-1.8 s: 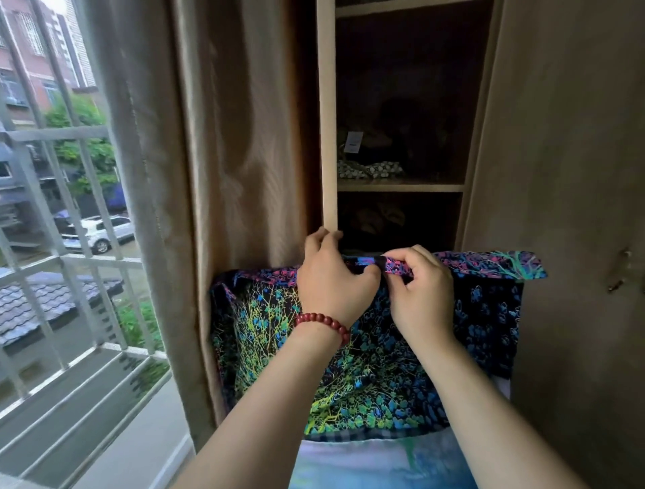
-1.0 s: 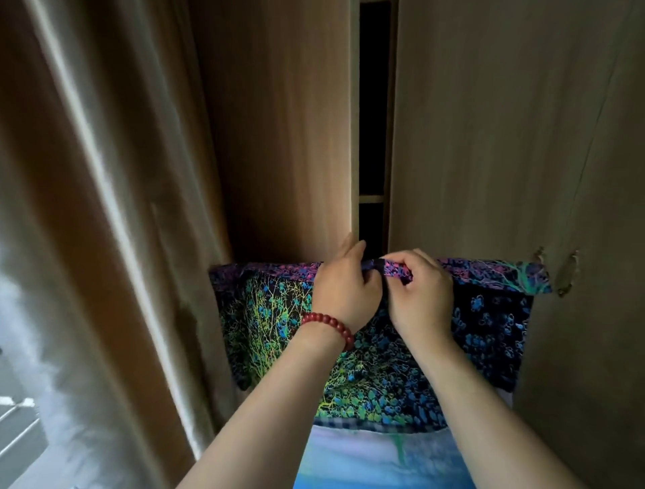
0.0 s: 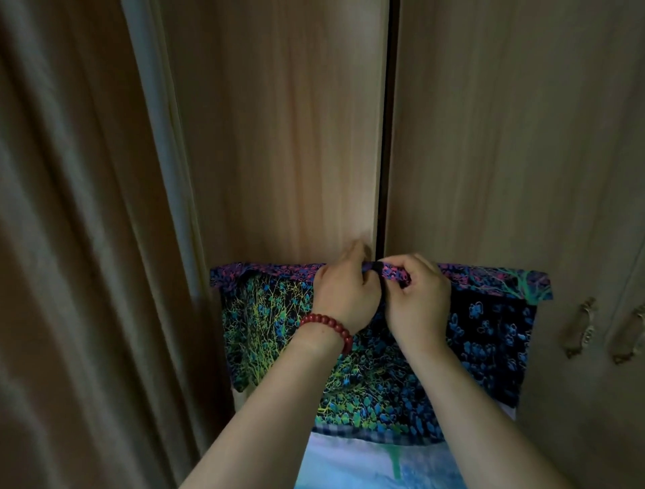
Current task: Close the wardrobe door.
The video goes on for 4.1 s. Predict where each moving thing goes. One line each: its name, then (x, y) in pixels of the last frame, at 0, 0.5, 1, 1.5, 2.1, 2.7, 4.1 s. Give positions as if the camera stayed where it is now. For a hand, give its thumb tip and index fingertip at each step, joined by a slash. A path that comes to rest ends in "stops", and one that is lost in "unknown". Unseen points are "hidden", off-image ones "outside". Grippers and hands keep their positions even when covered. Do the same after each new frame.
light wooden wardrobe door: (282, 166) (274, 145) (274, 152) (288, 207) stops
blue and pink tree-print pillow: (378, 388) (355, 326) (351, 312) (349, 327) (381, 402) outside hidden
left hand: (368, 272)/(373, 264) (358, 234)/(366, 224) (357, 229)/(363, 199) (365, 260)/(358, 238) (393, 290)/(373, 279) (435, 418)/(416, 394) unknown
right hand: (388, 273)/(381, 263) (372, 240)/(367, 230) (370, 227)/(366, 218) (373, 240)/(367, 230) (402, 280)/(401, 275) (419, 459)/(438, 350) unknown

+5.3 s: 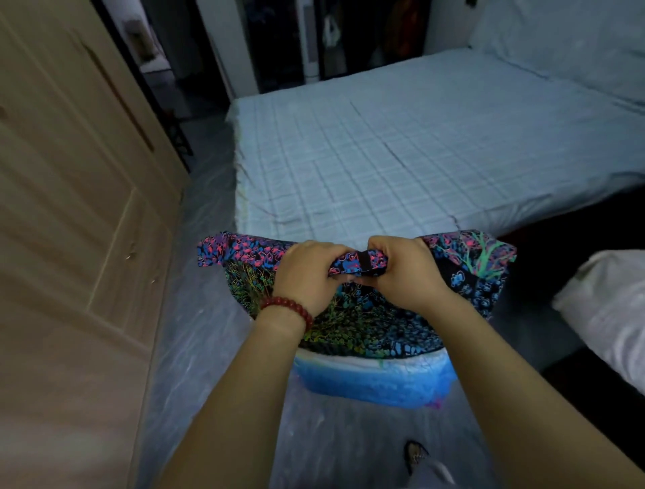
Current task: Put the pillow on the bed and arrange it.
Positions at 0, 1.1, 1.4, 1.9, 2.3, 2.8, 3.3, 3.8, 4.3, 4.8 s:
blue and pink tree-print pillow: (365, 323) (465, 236) (478, 213) (521, 204) (574, 198) (588, 197) outside outside outside outside
left hand: (355, 271)/(360, 253) (526, 128)/(530, 120) (536, 93)/(542, 85) (597, 52)/(601, 48) outside outside outside outside outside outside
right hand: (351, 277)/(383, 269) (516, 139)/(559, 126) (527, 103)/(564, 91) (590, 62)/(618, 51) outside outside outside outside outside outside

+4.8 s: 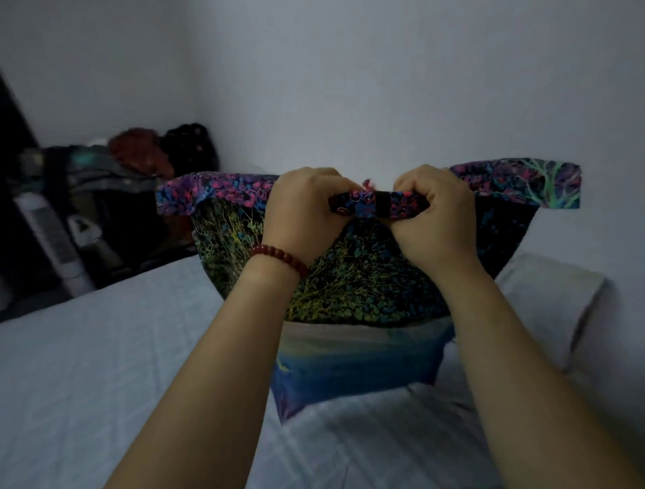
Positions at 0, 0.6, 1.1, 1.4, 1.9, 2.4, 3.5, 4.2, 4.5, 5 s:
blue and pink tree-print pillow: (363, 292) (336, 423) (349, 478) outside outside outside outside outside outside outside
left hand: (360, 199)/(362, 193) (375, 394)/(363, 381) (395, 464)/(387, 446) (401, 453)/(396, 444) (397, 446)/(391, 439) (367, 451)/(357, 437) outside/(322, 484) (353, 488)/(334, 479) (355, 474)/(352, 466) (348, 425)/(348, 432)
right hand: (384, 199)/(397, 206) (375, 396)/(386, 382) outside (411, 463)/(412, 460) (397, 449)/(399, 449) (362, 448)/(364, 445) (363, 486)/(375, 454) (364, 464)/(368, 469) (362, 461)/(365, 464) (360, 420)/(362, 422)

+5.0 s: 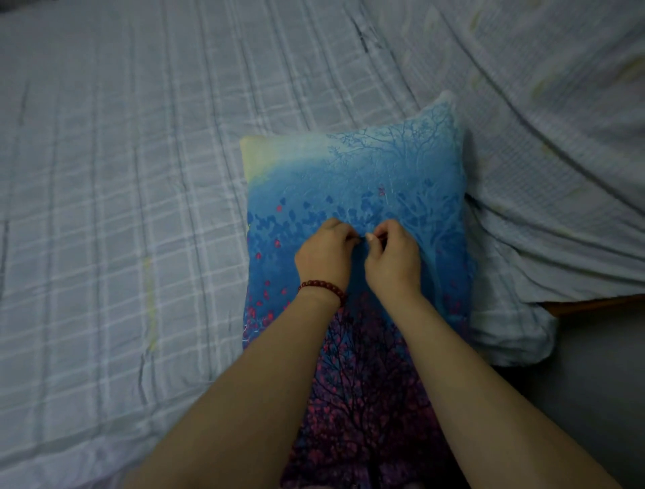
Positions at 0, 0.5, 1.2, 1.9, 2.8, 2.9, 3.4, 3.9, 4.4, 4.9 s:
blue and pink tree-print pillow: (359, 294) (352, 229) (373, 129) (360, 128) (358, 152) (358, 153) (356, 155) (353, 151) (362, 109) (379, 81)
left hand: (354, 233)/(353, 239) (342, 136)/(340, 145) (358, 61)/(355, 72) (341, 71)/(339, 77) (363, 116)/(355, 114) (367, 114)/(362, 112) (390, 107)/(391, 101) (387, 116)/(368, 101) (384, 64)/(365, 43) (398, 37)/(382, 20)
right hand: (372, 233)/(374, 236) (361, 133)/(364, 137) (374, 55)/(377, 58) (351, 49)/(354, 55) (371, 112)/(373, 99) (374, 112)/(372, 103) (397, 109)/(410, 91) (394, 90)/(397, 92) (392, 21)/(394, 22) outside

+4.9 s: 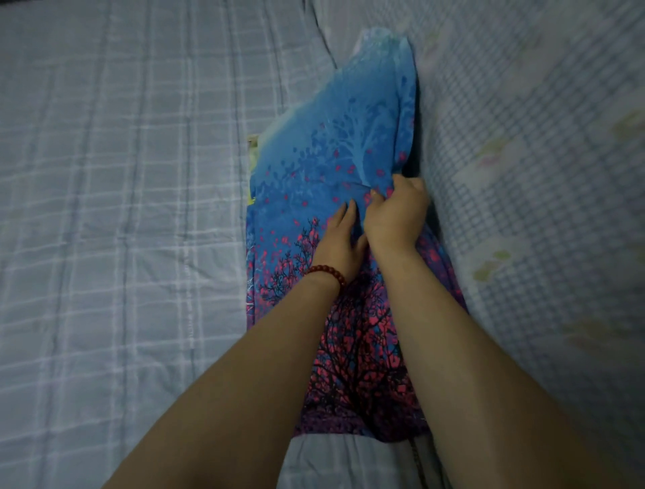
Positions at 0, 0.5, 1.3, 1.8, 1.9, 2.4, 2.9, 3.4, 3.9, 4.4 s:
blue and pink tree-print pillow: (343, 252) (343, 254) (345, 249) (355, 231) (361, 218) (363, 208) (360, 203) (362, 205) (359, 211) (358, 220)
left hand: (368, 231)/(350, 196) (375, 288)/(344, 251) (371, 286)/(322, 259) (371, 257)/(325, 223) (375, 241)/(331, 203) (381, 227)/(343, 185) (384, 223)/(361, 200) (374, 250)/(351, 224) (396, 278)/(360, 238) (359, 259)/(337, 235)
right hand: (379, 187)/(386, 181) (383, 218)/(411, 203) (382, 219)/(403, 198) (391, 171)/(404, 152) (402, 165)/(416, 143) (390, 145)/(395, 124) (391, 150)/(408, 130) (369, 192)/(422, 142) (398, 187)/(418, 151) (377, 205)/(401, 167)

